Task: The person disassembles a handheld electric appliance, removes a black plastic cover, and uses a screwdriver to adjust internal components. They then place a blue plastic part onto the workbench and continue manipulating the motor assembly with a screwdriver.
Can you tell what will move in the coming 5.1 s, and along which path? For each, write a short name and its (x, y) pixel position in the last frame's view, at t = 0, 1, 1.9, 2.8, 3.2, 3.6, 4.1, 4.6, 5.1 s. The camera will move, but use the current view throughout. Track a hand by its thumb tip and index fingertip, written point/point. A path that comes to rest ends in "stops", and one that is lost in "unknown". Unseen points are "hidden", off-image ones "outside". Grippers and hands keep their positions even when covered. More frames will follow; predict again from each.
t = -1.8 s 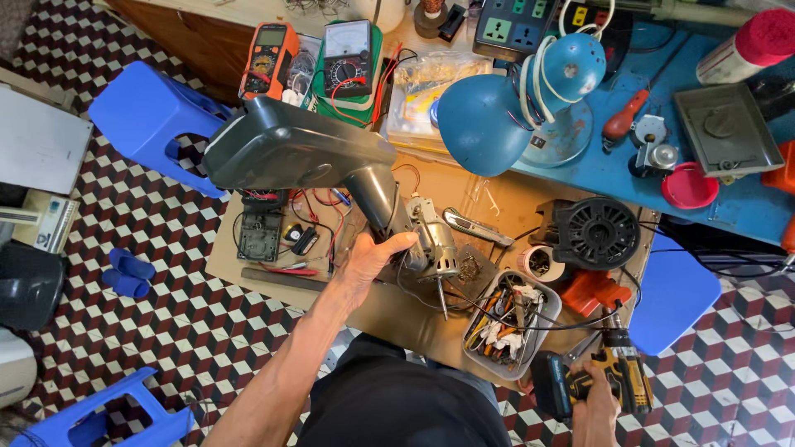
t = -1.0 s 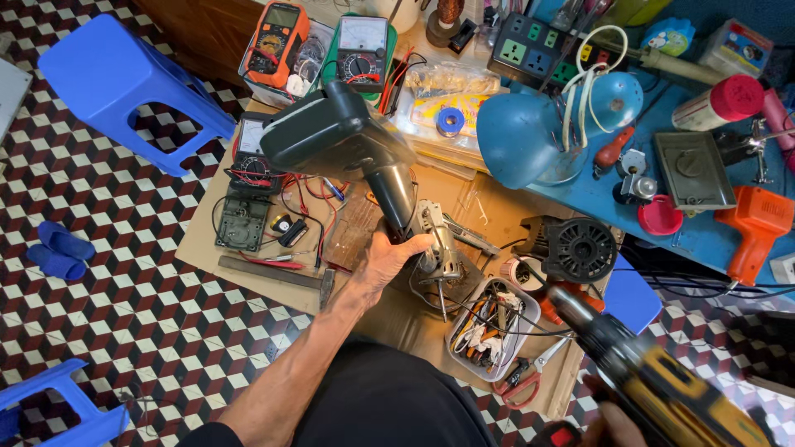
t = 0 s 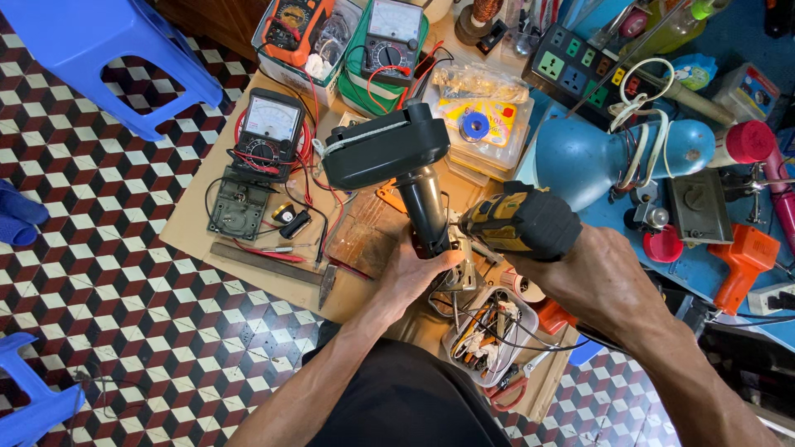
dark gray fan body with exposed motor: (412, 180) (413, 182) (405, 186) (399, 195) (403, 197) (378, 194) (380, 200) (374, 204) (368, 201)
yellow and black cordless drill: (522, 223) (516, 213) (490, 207) (471, 209) (475, 199) (446, 208) (451, 199) (442, 224) (434, 218)
left hand: (462, 259)/(436, 229) (461, 258)/(432, 224) (460, 265)/(443, 242) (457, 267)/(438, 244) (457, 266)/(439, 244) (449, 264)/(442, 246) (451, 265)/(445, 250) (448, 267)/(441, 247) (449, 272)/(445, 254)
right hand: (506, 259)/(517, 240) (504, 248)/(524, 236) (502, 253)/(505, 221) (486, 252)/(491, 210) (492, 243)/(503, 215) (494, 234)/(471, 176) (484, 235)/(491, 206) (497, 244)/(466, 191) (492, 247)/(476, 191)

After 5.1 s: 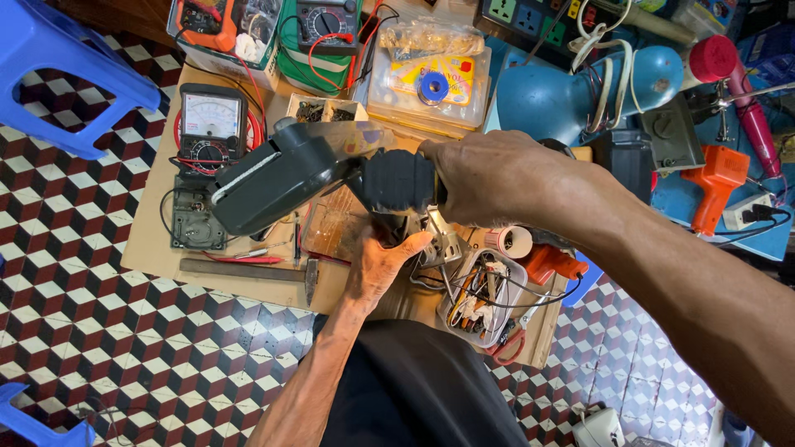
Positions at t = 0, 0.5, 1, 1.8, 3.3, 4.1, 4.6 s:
dark gray fan body with exposed motor: (329, 176) (345, 174) (347, 190) (324, 165) (331, 202) (358, 176) (406, 178)
yellow and black cordless drill: (400, 183) (458, 218) (630, 434) (576, 316) (547, 323) stops
small round blue container with cartoon lid: outside outside outside outside (709, 74) (465, 205) (458, 203)
left hand: (426, 236)/(420, 219) (428, 240)/(411, 219) (419, 248)/(413, 240) (378, 245)/(385, 222) (406, 255)/(399, 257) (427, 232)/(420, 225) (383, 215)/(366, 170)
right hand: (464, 202)/(440, 147) (507, 251)/(482, 176) (610, 419)/(612, 412) (591, 292)/(579, 285) (715, 109)/(724, 100) (473, 228)/(475, 212) (424, 242)/(448, 205)

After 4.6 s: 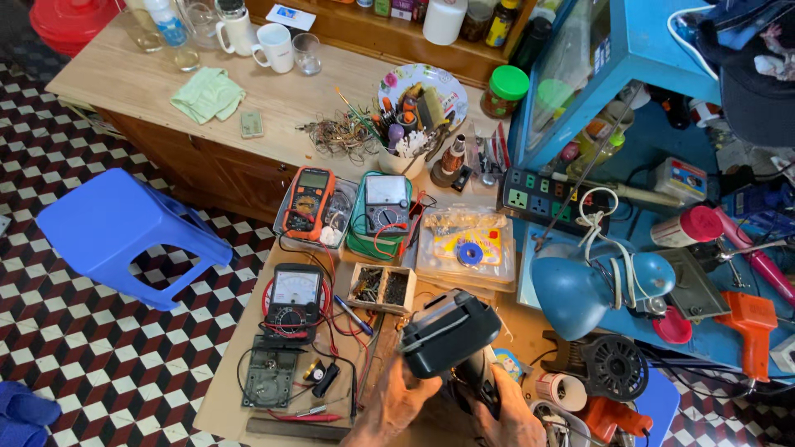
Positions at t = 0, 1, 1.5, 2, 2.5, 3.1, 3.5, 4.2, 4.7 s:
dark gray fan body with exposed motor: (457, 341) (451, 304) (449, 321) (441, 360) (419, 346) (417, 341) (411, 336) (404, 334) (358, 349)
purple-handled screwdriver: (396, 134) (395, 134) (399, 93) (547, 321) (520, 343) (515, 345) (489, 365) (480, 359) (461, 375)
left hand: (444, 385)/(423, 339) (436, 331)/(442, 308) (422, 336)/(423, 303) (432, 374)/(426, 330) (413, 360)/(425, 333) (409, 363)/(433, 352) (399, 361)/(434, 352) (392, 353)/(431, 342) (343, 369)/(378, 355)
right hand: (478, 403)/(497, 363) (402, 131)/(400, 122) (399, 96)/(412, 80) (532, 328)/(555, 297) (512, 354)/(519, 322) (509, 355)/(513, 326) (499, 388)/(481, 352) (478, 349)/(478, 351) (456, 352)/(467, 362)

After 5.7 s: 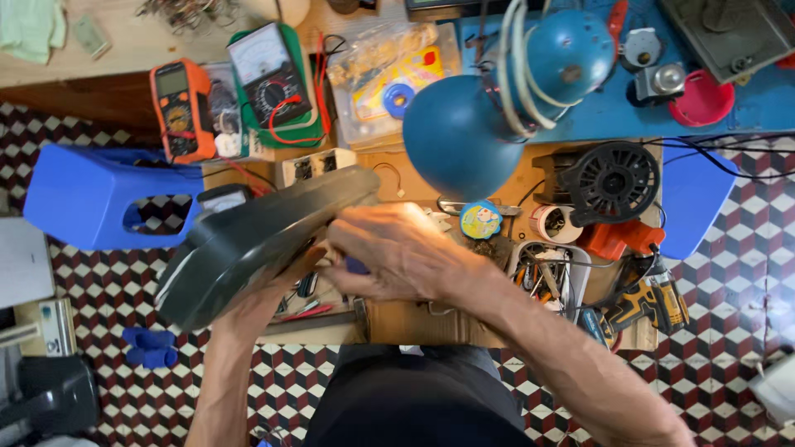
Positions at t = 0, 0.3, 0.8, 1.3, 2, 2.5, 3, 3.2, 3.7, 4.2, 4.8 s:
dark gray fan body with exposed motor: (292, 233) (278, 215) (285, 190) (289, 191) (294, 186) (283, 197) (287, 194) (283, 192) (285, 189) (283, 194) (280, 195)
purple-handled screwdriver: (354, 262) (356, 242) (336, 217) (341, 212) (337, 215) (353, 217) (332, 214) (329, 215) (334, 224) (333, 215) (337, 216)
left hand: (303, 259)/(292, 224) (278, 253)/(279, 212) (322, 232)/(307, 197) (323, 233)/(302, 199) (333, 226)/(322, 195) (315, 238)/(293, 199) stops
right hand: (308, 273)/(329, 248) (352, 254)/(376, 216) (381, 232)/(369, 209) (372, 225)/(376, 193) (361, 226)/(363, 188) (351, 233)/(359, 203) (371, 252)/(363, 227) (371, 248)/(361, 222) (366, 244)/(335, 238) (354, 225)/(370, 195) (361, 224)/(362, 180)

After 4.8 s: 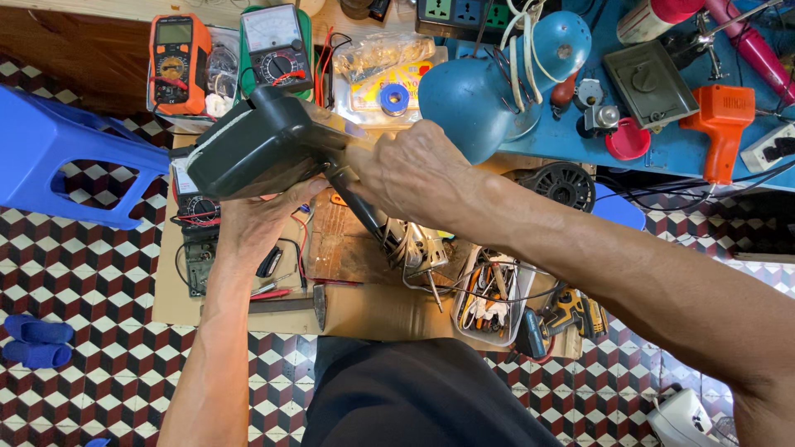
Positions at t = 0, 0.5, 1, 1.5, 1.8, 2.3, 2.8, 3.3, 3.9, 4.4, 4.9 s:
dark gray fan body with exposed motor: (293, 147) (294, 149) (293, 149) (291, 146) (293, 143) (293, 144) (313, 179) (332, 142) (322, 157) (323, 174) (323, 168)
purple-handled screwdriver: (342, 174) (358, 173) (348, 180) (334, 172) (332, 172) (327, 169) (351, 209) (370, 199) (535, 328) (546, 353) (545, 288)
left hand: (321, 189)/(307, 156) (315, 191)/(299, 157) (314, 189)/(294, 156) (317, 187)/(297, 151) (316, 185)/(297, 151) (316, 184)/(301, 148) (367, 219)/(334, 193) (387, 212)/(358, 180) (373, 213)/(356, 192) (377, 223)/(348, 200) (376, 219)/(346, 198)
right hand: (363, 184)/(369, 148) (365, 190)/(373, 160) (368, 210)/(350, 202) (360, 196)/(347, 181) (370, 213)/(341, 195) (360, 196)/(334, 178) (347, 189)/(369, 164) (377, 187)/(380, 164) (535, 336)/(526, 322) (531, 335)/(519, 341) (520, 290)/(518, 290)

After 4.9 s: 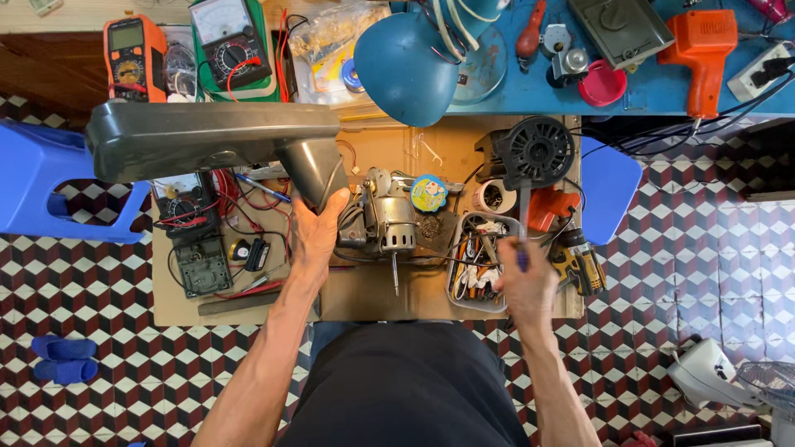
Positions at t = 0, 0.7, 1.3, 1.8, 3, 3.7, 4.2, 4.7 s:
dark gray fan body with exposed motor: (286, 149) (285, 151) (283, 160) (279, 167) (297, 175) (290, 153) stops
purple-handled screwdriver: (523, 242) (575, 267) (551, 337) (484, 286) stops
black power cord: (553, 242) (619, 256) (563, 264) (557, 254) (786, 253) outside outside (600, 238)
left hand: (346, 193)/(317, 178) (344, 194)/(317, 179) (343, 200)/(319, 178) (335, 205)/(310, 186) (327, 192)/(305, 174) (336, 201)/(309, 184) (338, 202)/(322, 179) (331, 205)/(322, 184)
right hand: (504, 249)/(504, 250) (549, 267)/(551, 269) (572, 302)/(563, 301) (556, 244)/(547, 239) (765, 266)/(757, 259) outside outside (645, 272)/(639, 256)

